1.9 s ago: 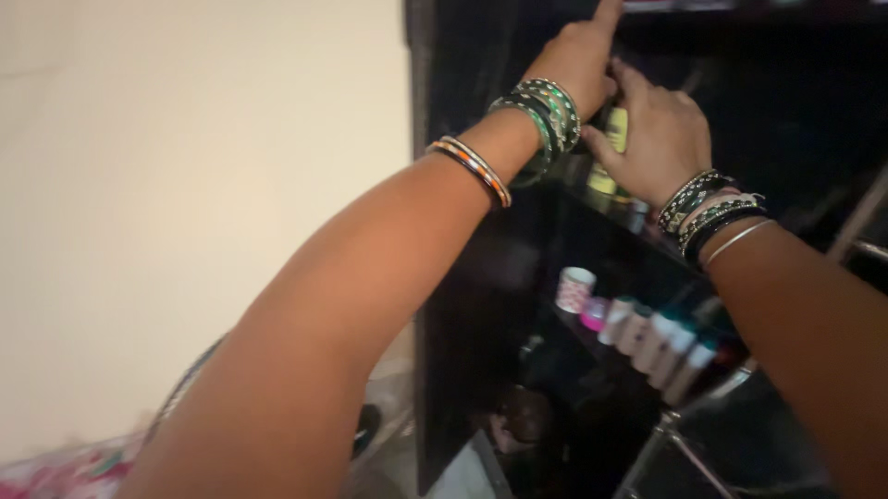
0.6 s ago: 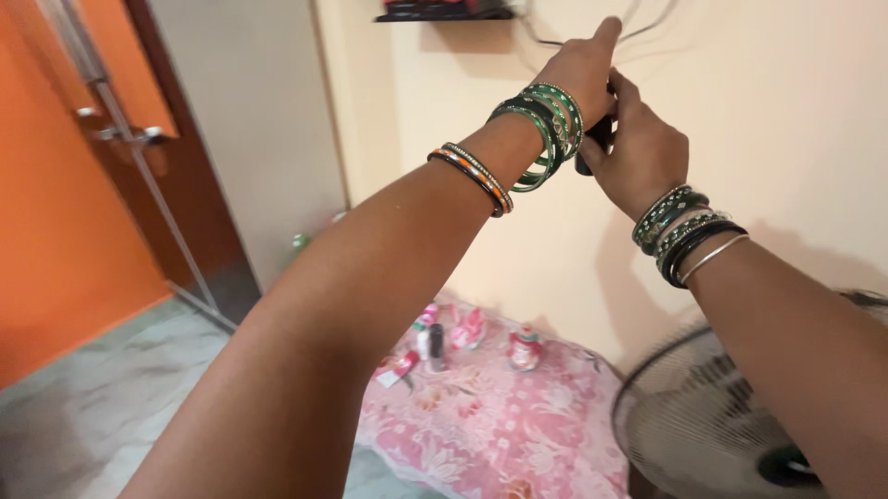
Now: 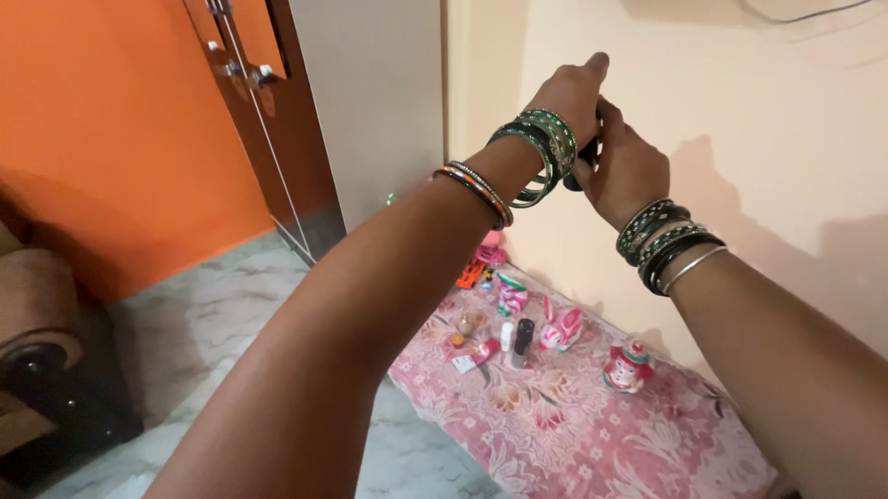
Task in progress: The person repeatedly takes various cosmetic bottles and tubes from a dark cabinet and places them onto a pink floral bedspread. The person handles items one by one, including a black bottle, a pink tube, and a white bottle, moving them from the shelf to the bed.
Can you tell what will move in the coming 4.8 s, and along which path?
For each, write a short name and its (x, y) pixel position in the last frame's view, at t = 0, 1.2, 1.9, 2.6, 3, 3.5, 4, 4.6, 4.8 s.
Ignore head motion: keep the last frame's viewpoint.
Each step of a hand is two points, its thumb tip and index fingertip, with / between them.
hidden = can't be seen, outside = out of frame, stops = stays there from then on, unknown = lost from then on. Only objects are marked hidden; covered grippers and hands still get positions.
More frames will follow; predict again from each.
small black bottle with white cap: (583, 158) hidden hidden hidden (468, 297) hidden hidden hidden hidden
left hand: (591, 117)/(594, 83) (485, 295)/(489, 279) (480, 306)/(485, 295) (532, 230)/(538, 218) (623, 158)/(619, 129) outside unknown
right hand: (573, 160)/(598, 99) (516, 299)/(524, 282) (512, 300)/(514, 285) (553, 244)/(560, 221) (635, 171)/(649, 140) outside unknown

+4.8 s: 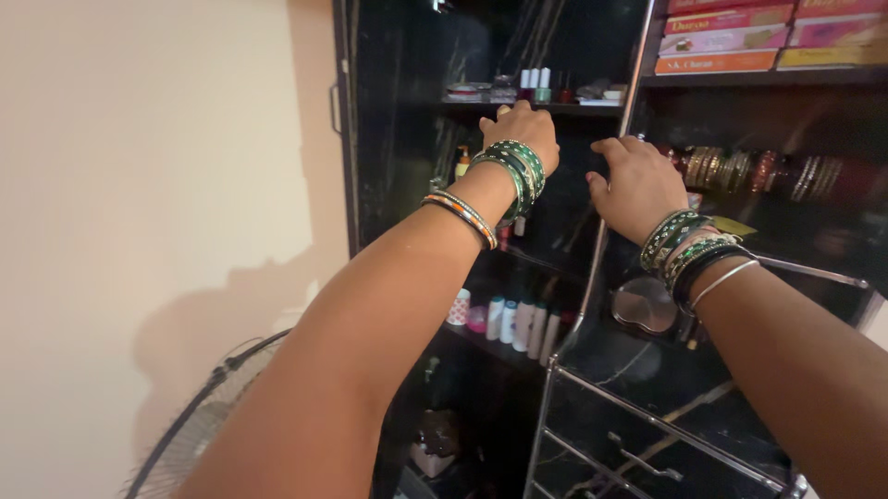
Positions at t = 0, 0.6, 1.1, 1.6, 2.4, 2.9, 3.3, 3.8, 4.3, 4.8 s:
small clear bottle with red cap: (520, 225) (520, 225) hidden hidden hidden hidden hidden (548, 218) (539, 187) (516, 168)
left hand: (556, 150)/(537, 133) (538, 173)/(530, 163) (534, 191)/(530, 183) (537, 205)/(538, 198) (541, 218)/(546, 199) (542, 212)/(547, 198) (544, 215)/(550, 209) (546, 210)/(551, 200) (539, 175)/(545, 157) (516, 158)/(514, 136)
right hand: (590, 178)/(597, 149) (564, 190)/(568, 170) (570, 202)/(574, 190) (583, 213)/(584, 201) (590, 214)/(599, 208) (589, 216)/(598, 210) (591, 215)/(600, 210) (588, 218)/(596, 211) (553, 199)/(563, 180) (503, 178)/(517, 152)

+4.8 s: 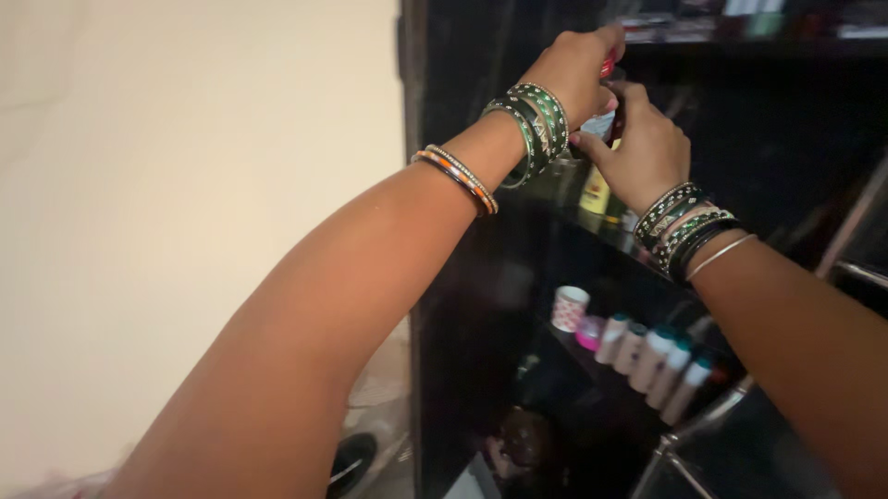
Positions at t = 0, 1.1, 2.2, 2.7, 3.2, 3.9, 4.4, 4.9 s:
small clear bottle with red cap: (602, 121) outside hidden outside outside hidden hidden outside
left hand: (611, 101)/(613, 53) (24, 217)/outside unknown
right hand: (570, 139)/(612, 87) (14, 280)/(63, 224) outside outside outside outside outside outside

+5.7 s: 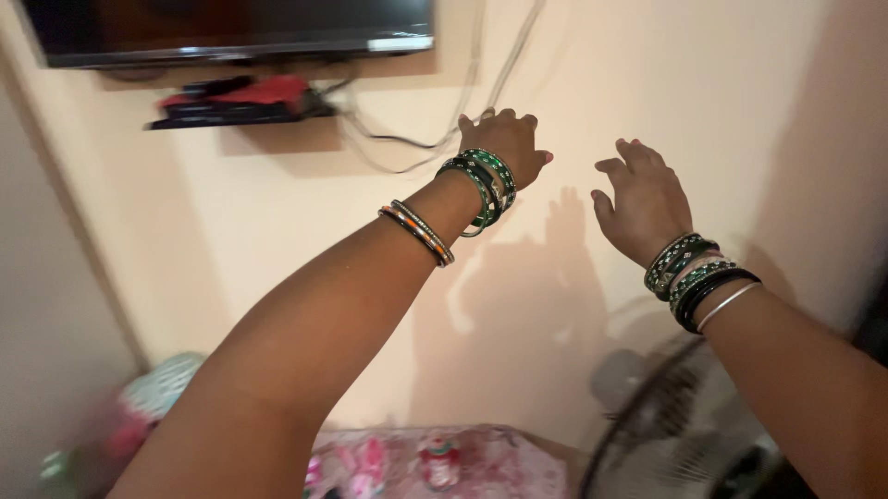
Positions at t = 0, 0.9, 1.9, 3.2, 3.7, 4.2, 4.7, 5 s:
left hand: (546, 157)/(524, 134) outside outside outside outside outside outside outside
right hand: (599, 194)/(603, 167) outside outside outside outside outside outside outside

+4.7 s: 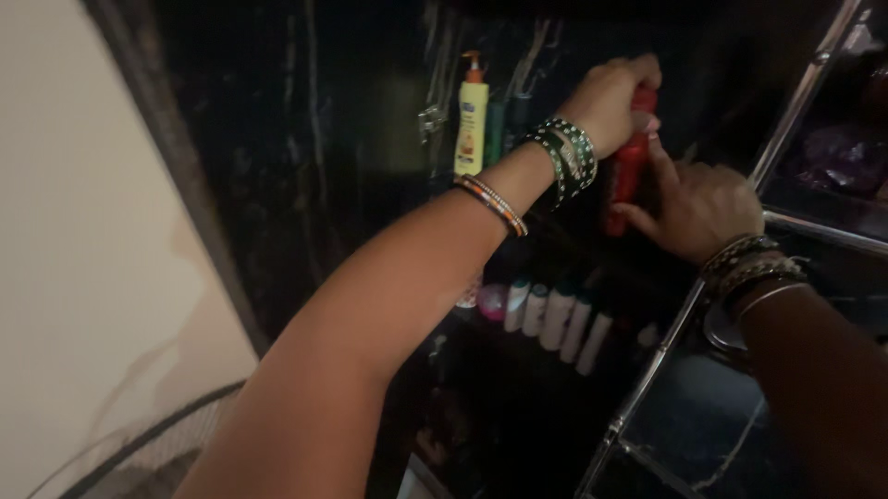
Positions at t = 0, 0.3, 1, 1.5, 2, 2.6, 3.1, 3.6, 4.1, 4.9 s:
red spray can: (630, 161) (668, 190) hidden hidden hidden hidden hidden hidden hidden hidden
left hand: (653, 123)/(653, 82) (636, 116)/(641, 66) (184, 50)/outside unknown
right hand: (620, 216)/(658, 144) (590, 212)/(610, 178) (268, 314)/(295, 224) outside unknown

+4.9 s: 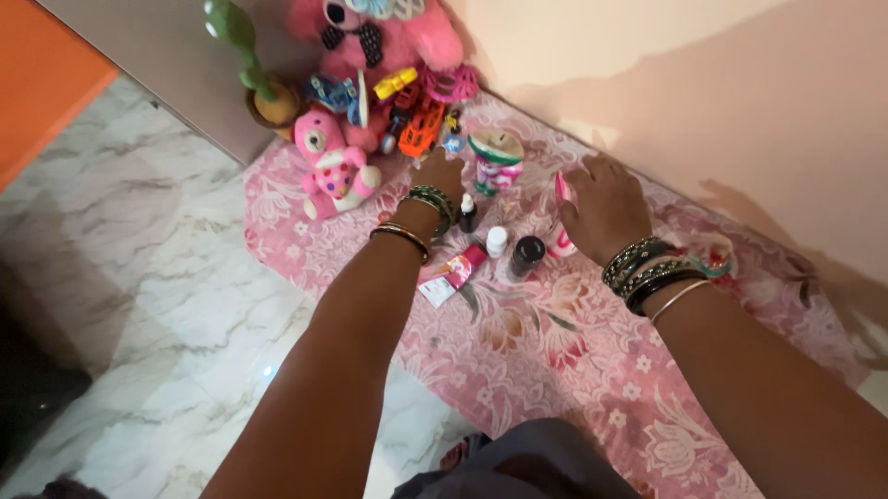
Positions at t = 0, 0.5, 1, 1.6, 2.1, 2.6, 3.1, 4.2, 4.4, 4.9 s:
left hand: (460, 186)/(461, 166) (589, 50)/outside unknown
right hand: (567, 206)/(567, 177) (660, 152)/(676, 89) unknown

